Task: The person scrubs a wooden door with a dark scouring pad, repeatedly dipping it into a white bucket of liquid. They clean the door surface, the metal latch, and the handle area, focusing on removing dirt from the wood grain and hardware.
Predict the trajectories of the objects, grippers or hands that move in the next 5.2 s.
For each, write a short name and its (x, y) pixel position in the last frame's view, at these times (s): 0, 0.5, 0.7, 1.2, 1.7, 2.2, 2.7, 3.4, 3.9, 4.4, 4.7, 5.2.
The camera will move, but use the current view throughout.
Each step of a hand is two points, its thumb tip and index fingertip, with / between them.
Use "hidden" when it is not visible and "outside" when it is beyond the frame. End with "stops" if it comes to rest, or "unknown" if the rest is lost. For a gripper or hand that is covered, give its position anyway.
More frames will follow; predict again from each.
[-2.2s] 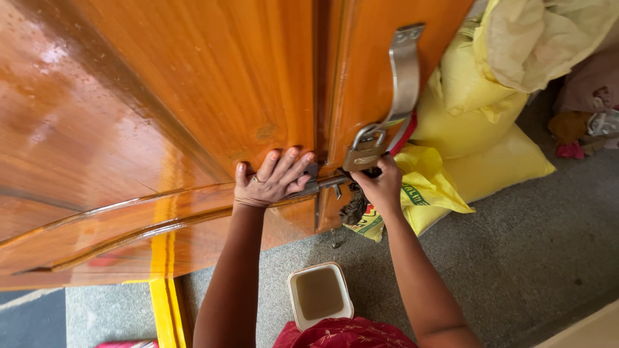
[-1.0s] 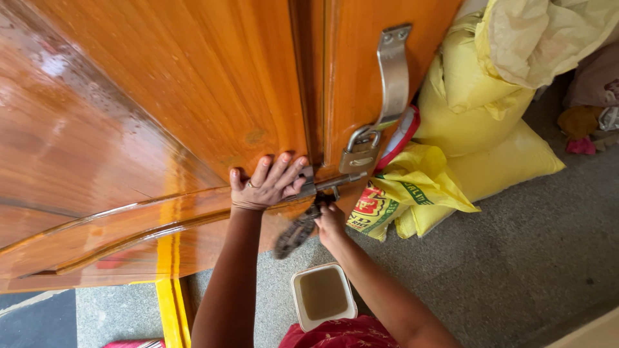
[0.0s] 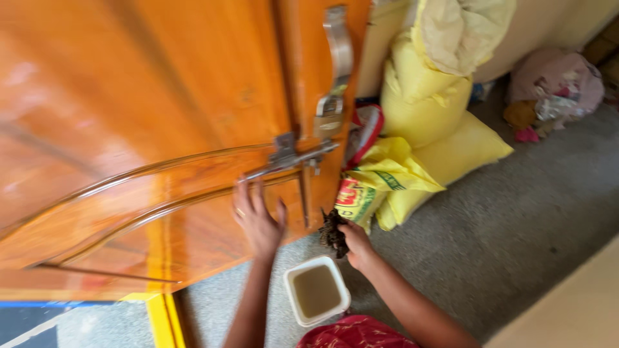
dark scouring pad: (334, 233) (205, 272) (191, 299) (195, 275) outside (179, 130) (144, 149) outside outside (31, 231) (57, 229) (160, 192)
left hand: (280, 201)/(259, 180) (157, 268)/(200, 259) (144, 284)/(188, 276) (160, 279)/(183, 270) (156, 246)/(162, 234) (173, 235)/(176, 227) (164, 224)/(167, 214) outside outside outside outside (55, 247)/(39, 229)
right hand: (338, 226)/(332, 220) (205, 259)/(195, 255) (181, 290)/(179, 282) (188, 293)/(185, 259) (203, 40)/outside (200, 142)/(162, 135) (154, 176)/(132, 160) outside outside (29, 248)/(16, 240) (58, 240)/(27, 232) (165, 209)/(142, 190)

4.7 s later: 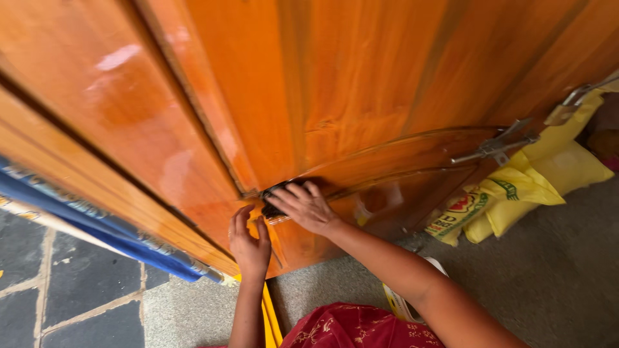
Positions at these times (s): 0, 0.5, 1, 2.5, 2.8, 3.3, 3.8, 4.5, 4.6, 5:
dark scouring pad: (280, 199) (377, 169) (462, 142) (476, 255) (458, 268) (458, 268) (428, 258) (420, 261) (421, 263) (436, 276)
white square bucket with yellow label: (414, 295) (414, 295) (414, 295) (414, 295) (414, 295) (414, 295) (438, 256) (438, 260) stops
left hand: (260, 218)/(253, 207) (332, 206)/(323, 188) (348, 211)/(327, 196) (387, 308)/(374, 302) (448, 300)/(434, 297) (473, 304)/(462, 303) (429, 272)/(418, 274) (418, 269)/(409, 265) stops
right hand: (291, 207)/(273, 197) (379, 185)/(380, 163) (456, 156)/(468, 136) (479, 247)/(482, 236) (502, 258)/(495, 251) (486, 254)/(481, 252) (442, 269)/(431, 266) (423, 273)/(415, 271) (423, 271)/(416, 269) (431, 282)/(430, 278)

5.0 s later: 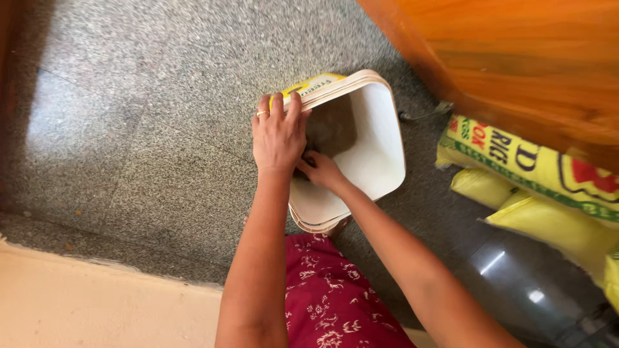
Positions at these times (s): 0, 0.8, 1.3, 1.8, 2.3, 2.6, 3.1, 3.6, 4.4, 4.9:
dark scouring pad: (308, 162) (349, 186) (359, 195) (353, 199) (375, 224) (398, 250) outside hidden hidden hidden
white square bucket with yellow label: (340, 148) (310, 160) stops
left hand: (306, 110)/(293, 91) (328, 159)/(341, 148) (376, 163)/(377, 160) (369, 161)/(378, 162) (348, 152)/(346, 156) (339, 147)/(340, 154) (427, 197)/(332, 138) outside unknown
right hand: (298, 163)/(305, 160) (363, 178)/(357, 170) (368, 196)/(340, 177) (340, 208)/(343, 196) (350, 190)/(351, 191) (339, 197)/(345, 192) (364, 248)/(383, 201) outside unknown

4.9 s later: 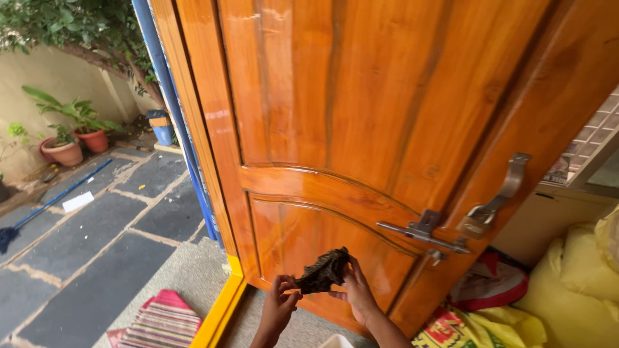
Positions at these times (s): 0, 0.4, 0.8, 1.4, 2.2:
dark scouring pad: (324, 272) (293, 255) (345, 100) (265, 91) (228, 64)
left hand: (299, 294)/(294, 285) (277, 287)/(280, 269) (255, 213)/(254, 198) (231, 168)/(230, 158) (204, 161)/(207, 156)
right hand: (344, 267)/(343, 256) (295, 248)/(312, 235) (350, 105)/(364, 94) (272, 107)/(263, 89) (216, 65)/(199, 49)

